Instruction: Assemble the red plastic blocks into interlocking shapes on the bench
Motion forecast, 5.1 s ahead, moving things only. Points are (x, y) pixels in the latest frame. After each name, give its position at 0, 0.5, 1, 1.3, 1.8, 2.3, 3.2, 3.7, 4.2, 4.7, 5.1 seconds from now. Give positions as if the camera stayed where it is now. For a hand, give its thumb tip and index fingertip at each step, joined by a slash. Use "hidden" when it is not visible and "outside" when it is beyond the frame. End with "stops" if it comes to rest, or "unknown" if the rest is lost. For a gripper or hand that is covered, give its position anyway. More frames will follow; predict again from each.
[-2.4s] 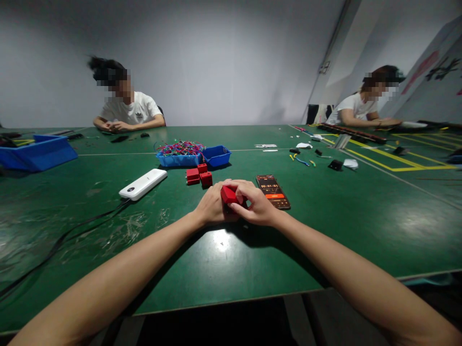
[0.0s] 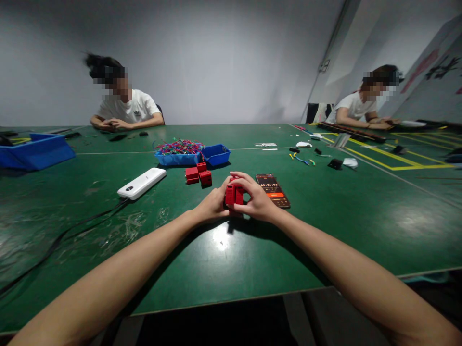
left hand: (240, 215)/(239, 183) (229, 190)/(233, 176) (235, 192)/(235, 188) (236, 196)/(237, 191) (238, 192)/(234, 198) (239, 192)/(233, 194) (239, 192)/(237, 194) stops

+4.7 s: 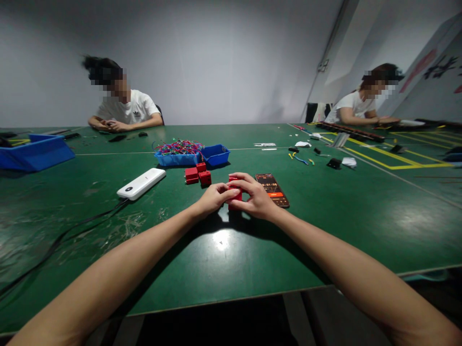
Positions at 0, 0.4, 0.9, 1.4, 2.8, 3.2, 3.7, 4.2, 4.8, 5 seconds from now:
red plastic block assembly: (235, 191) (235, 191) (235, 190) (235, 192) (240, 178) (243, 173) (251, 167) stops
left hand: (239, 192)/(236, 195) (239, 192)/(236, 195) (239, 190)/(237, 194) (240, 191)/(238, 191) (232, 202)/(229, 203) (234, 202)/(229, 204) (234, 203)/(230, 204) (233, 203)/(230, 204) (214, 188)/(212, 171) (215, 190)/(215, 173)
right hand: (229, 202)/(225, 187) (228, 203)/(224, 187) (230, 203)/(227, 183) (233, 206)/(228, 179) (234, 195)/(229, 191) (240, 192)/(235, 188) (249, 189)/(244, 176) (237, 204)/(229, 201) stops

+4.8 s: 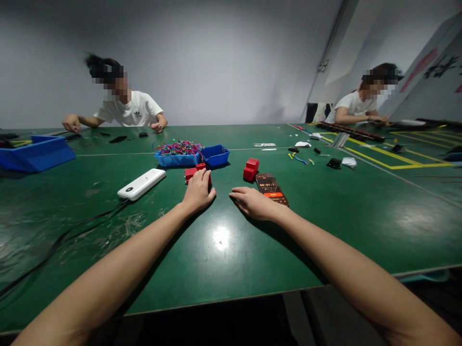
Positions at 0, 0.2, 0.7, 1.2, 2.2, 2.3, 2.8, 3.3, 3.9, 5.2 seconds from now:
U-shaped red block with holes: (202, 170) (203, 172) (229, 187) (229, 184) (234, 189) stops
left hand: (214, 187)/(212, 171) (215, 189)/(214, 172) (231, 201)/(239, 190) (231, 199)/(231, 190) (234, 196)/(230, 195) (231, 191)/(229, 194) (231, 188)/(233, 189) (230, 189)/(232, 191) (231, 186)/(230, 194) (232, 188)/(236, 193)
right hand: (237, 202)/(228, 199) (236, 202)/(228, 198) (239, 200)/(232, 195) (235, 193)/(231, 196) (236, 186)/(238, 191) (237, 186)/(238, 191) (236, 185)/(235, 190) (236, 186)/(234, 190) (236, 186)/(233, 189) (236, 187)/(236, 192)

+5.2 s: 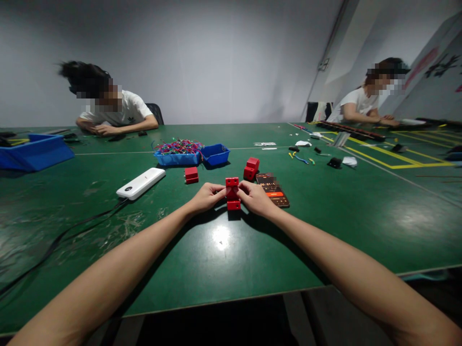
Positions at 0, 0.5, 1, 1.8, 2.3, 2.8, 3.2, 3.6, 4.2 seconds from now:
flat red plastic block: (191, 172) (191, 172) (191, 172) (191, 172) (191, 172) (190, 172) (195, 171) (197, 172) (203, 174)
left hand: (231, 191)/(235, 195) (231, 192)/(235, 195) (230, 190)/(234, 195) (231, 189)/(234, 196) (221, 181)/(221, 173) (209, 184)/(204, 178) (210, 185)/(207, 181) stops

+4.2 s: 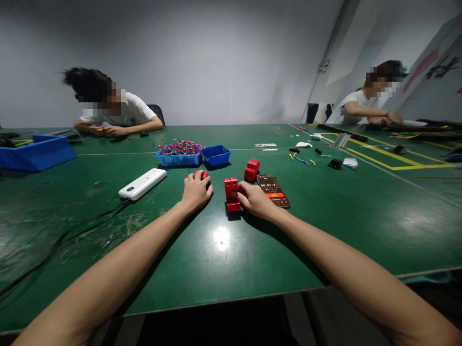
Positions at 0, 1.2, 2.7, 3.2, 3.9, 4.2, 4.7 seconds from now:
flat red plastic block: (203, 175) (225, 189) (245, 181) (242, 180) (244, 182) stops
left hand: (211, 186)/(210, 179) (234, 214)/(234, 174) (236, 202)/(226, 176) stops
right hand: (235, 194)/(235, 194) (237, 192)/(238, 194) (246, 188)/(244, 178) (242, 188)/(241, 172) (238, 187)/(241, 175) (237, 188)/(246, 172) (237, 187)/(242, 181)

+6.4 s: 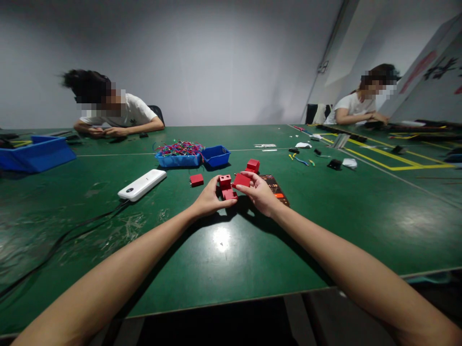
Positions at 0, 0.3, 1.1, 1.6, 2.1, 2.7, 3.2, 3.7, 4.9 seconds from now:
flat red plastic block: (243, 181) (242, 181) (243, 180) (244, 181) (243, 186) (246, 178) (248, 185) (240, 182) (233, 189)
right hand: (237, 187)/(242, 174) (237, 189)/(242, 177) (237, 185)/(236, 180) (238, 181)/(238, 185) (238, 193)/(237, 183) (246, 174)/(246, 181) (238, 186)/(246, 178) (234, 195)/(235, 173) (238, 197)/(232, 179)

